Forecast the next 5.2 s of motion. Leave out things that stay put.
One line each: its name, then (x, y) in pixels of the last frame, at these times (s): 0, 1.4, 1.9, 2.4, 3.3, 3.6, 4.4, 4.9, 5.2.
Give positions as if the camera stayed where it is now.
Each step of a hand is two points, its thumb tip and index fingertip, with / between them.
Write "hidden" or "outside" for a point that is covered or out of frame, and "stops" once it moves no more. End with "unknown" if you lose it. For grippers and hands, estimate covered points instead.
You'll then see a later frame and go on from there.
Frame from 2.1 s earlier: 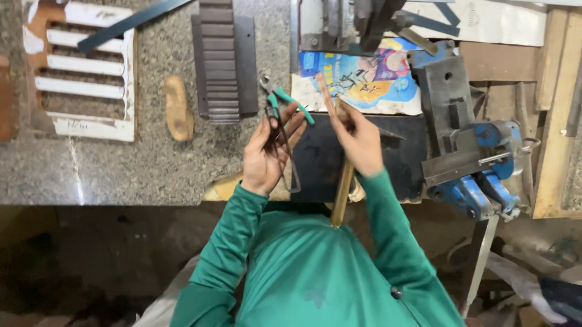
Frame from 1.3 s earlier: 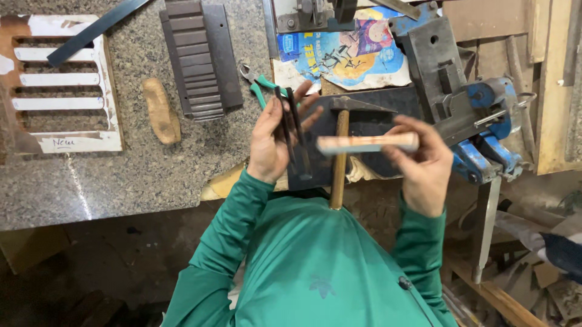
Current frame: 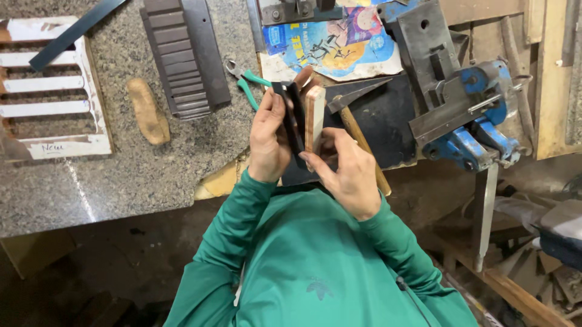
white-faced wooden block: (314, 123) (316, 150) (344, 161) (359, 161) (371, 169) (370, 169) (356, 156) (356, 161) (351, 159)
bent dark steel strip loop: (293, 123) (304, 138) (334, 163) (357, 167) (363, 169) (362, 169) (350, 157) (349, 162) (345, 159)
left hand: (277, 95)/(300, 75) (295, 122)/(316, 88) (315, 154)/(336, 117) (345, 164)/(355, 120) (358, 146)/(360, 106) (360, 153)/(362, 107) (349, 141)/(349, 101) (353, 149)/(355, 109) (342, 140)/(340, 106)
right hand: (304, 154)/(319, 134) (333, 194)/(328, 166) (345, 183)/(362, 152) (367, 198)/(352, 165) (386, 190)/(340, 191) (384, 189)/(338, 189) (368, 202)/(367, 171) (367, 206)/(369, 177) (361, 207)/(356, 179)

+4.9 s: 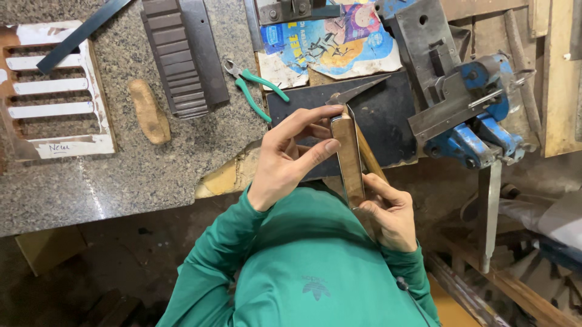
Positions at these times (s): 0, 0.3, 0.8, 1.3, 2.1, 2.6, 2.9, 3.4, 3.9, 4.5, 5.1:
white-faced wooden block: (348, 160) (344, 158) (327, 136) (336, 127) (351, 113) (368, 115) stops
bent dark steel strip loop: (340, 161) (337, 159) (320, 143) (330, 135) (312, 107) (388, 77) (413, 39) (397, 17) (393, 18) (449, 38) (331, 84)
long steel bender lever: (489, 216) (489, 216) (489, 216) (489, 216) (489, 216) (489, 216) (472, 203) (451, 220) (444, 213) (477, 195) (494, 215)
left hand: (337, 148)/(339, 108) (328, 140)/(327, 105) (305, 121)/(309, 113) (310, 119)/(312, 110) (314, 100)/(315, 89) (382, 84)/(397, 69) (423, 55)/(436, 43) (406, 36)/(419, 30) (402, 34)/(415, 30) (443, 35)/(447, 22) (323, 80)/(322, 55)
right hand: (362, 205)/(365, 176) (356, 206)/(352, 178) (361, 165)/(343, 159) (361, 157)/(354, 152) (364, 116)/(368, 101) (403, 133)/(415, 120) (467, 228)/(490, 225) (477, 262)/(487, 264) (463, 249)/(475, 249) (484, 216)/(500, 210) (358, 137)/(364, 124)

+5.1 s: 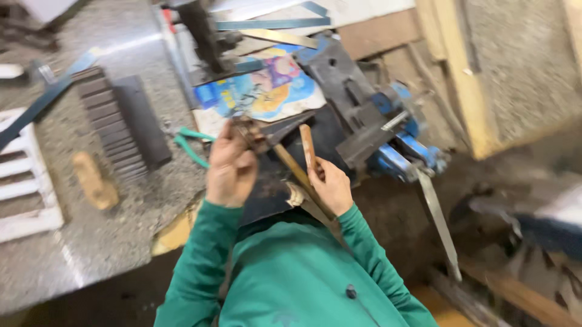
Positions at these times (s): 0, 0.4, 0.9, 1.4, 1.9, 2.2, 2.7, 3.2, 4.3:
white-faced wooden block: (308, 151) (335, 162) (332, 164) (297, 164) (303, 168) (288, 172) (289, 180) (279, 196) (332, 201)
bent dark steel strip loop: (250, 136) (272, 146) (282, 154) (283, 159) (281, 165) (275, 164) (283, 170) (282, 187) (333, 206)
left hand: (240, 135)/(237, 114) (252, 133)/(256, 124) (261, 137)/(274, 129) (265, 144)/(274, 133) (262, 150)/(275, 142) (266, 160)/(270, 149) (289, 177)/(281, 145) (251, 175)/(261, 144) (284, 211)/(290, 186)
right hand: (308, 172)/(313, 160) (327, 196)/(329, 170) (320, 200)/(331, 168) (297, 199)/(309, 175) (296, 202)/(307, 185) (292, 200)/(302, 186) (292, 205)/(302, 192) (300, 222)/(304, 199) (370, 205)/(379, 189)

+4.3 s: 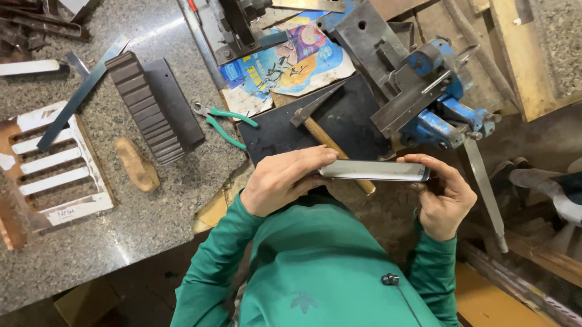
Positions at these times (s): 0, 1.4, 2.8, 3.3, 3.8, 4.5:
white-faced wooden block: (373, 171) (335, 181) (348, 171) (356, 180) stops
bent dark steel strip loop: (373, 176) (336, 173) (340, 182) (354, 174) (359, 179) (357, 178)
left hand: (323, 183)/(330, 155) (297, 179)/(302, 169) (308, 188)/(305, 157) (313, 196)/(313, 171) (298, 199)/(308, 192) (302, 202)/(310, 197)
right hand: (410, 176)/(422, 157) (377, 180)/(370, 162) (387, 179)/(388, 160) (400, 182)/(400, 167) stops

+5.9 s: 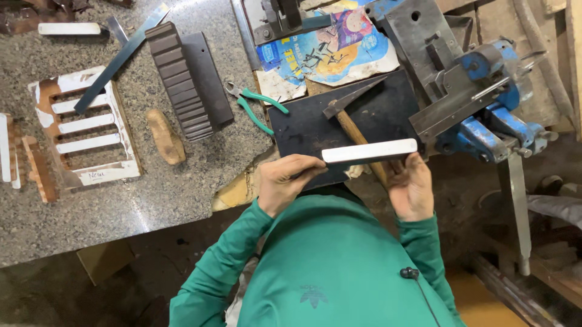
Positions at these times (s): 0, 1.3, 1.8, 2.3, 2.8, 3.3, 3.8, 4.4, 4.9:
white-faced wooden block: (369, 152) (284, 76) stops
bent dark steel strip loop: (359, 163) (350, 131) (425, 38) (434, 15) (438, 15) (434, 6) (438, 12) outside (430, 9)
long steel bender lever: (517, 214) (517, 214) (498, 198) (487, 216) (475, 212) (476, 208) (476, 210) (475, 207) (484, 202)
left hand: (319, 171)/(321, 163) (318, 151)/(318, 146) (373, 71)/(374, 64) (398, 38)/(398, 30) (399, 40)/(402, 33) (392, 42)/(396, 34) (393, 44)/(397, 35) (398, 44)/(400, 38) (411, 32)/(412, 23)
right hand: (414, 156)/(405, 147) (352, 141)/(344, 123) (492, 223)/(512, 227) (515, 265)/(529, 273) (496, 255)/(512, 263) (498, 249)/(517, 256) (502, 253)/(515, 256) (502, 256)/(516, 259) (500, 247)/(513, 249)

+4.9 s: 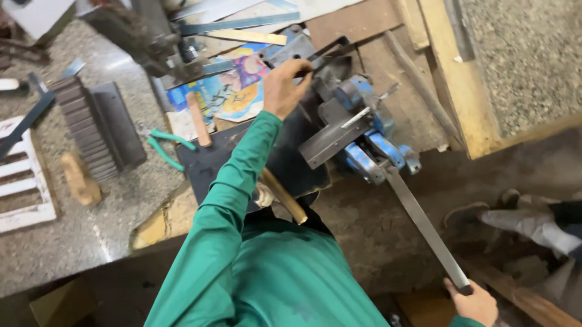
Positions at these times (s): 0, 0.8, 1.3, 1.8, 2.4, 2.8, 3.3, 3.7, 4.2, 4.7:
white-faced wooden block: (198, 119) (198, 119) (191, 114) (226, 152) (225, 174) (230, 182) (158, 180) (139, 174) (145, 184) (172, 175)
bent dark steel strip loop: (323, 56) (222, 174) (160, 181) (166, 169) (155, 174) (147, 173) (137, 174) (153, 174) (150, 185) (173, 175)
long steel bender lever: (427, 229) (404, 232) stops
green-handled cutting pliers: (161, 141) (161, 141) (161, 141) (161, 141) (146, 137) (132, 147) stops
left hand: (311, 75)/(310, 68) (191, 163)/(184, 143) (142, 174)/(159, 163) (143, 156)/(155, 151) (129, 165)/(138, 165) (128, 166)/(136, 170) (118, 166)/(129, 168) (146, 169)/(158, 168) (141, 178)/(140, 164) (167, 166)/(173, 152)
right hand: (443, 275)/(459, 277) (236, 196)/(240, 177) (195, 133)/(204, 119) (237, 162)/(242, 152) (234, 176)/(232, 150) (226, 193)/(233, 169) (178, 202)/(166, 162) (171, 198)/(149, 164) (176, 206)/(155, 172) (188, 204)/(184, 178)

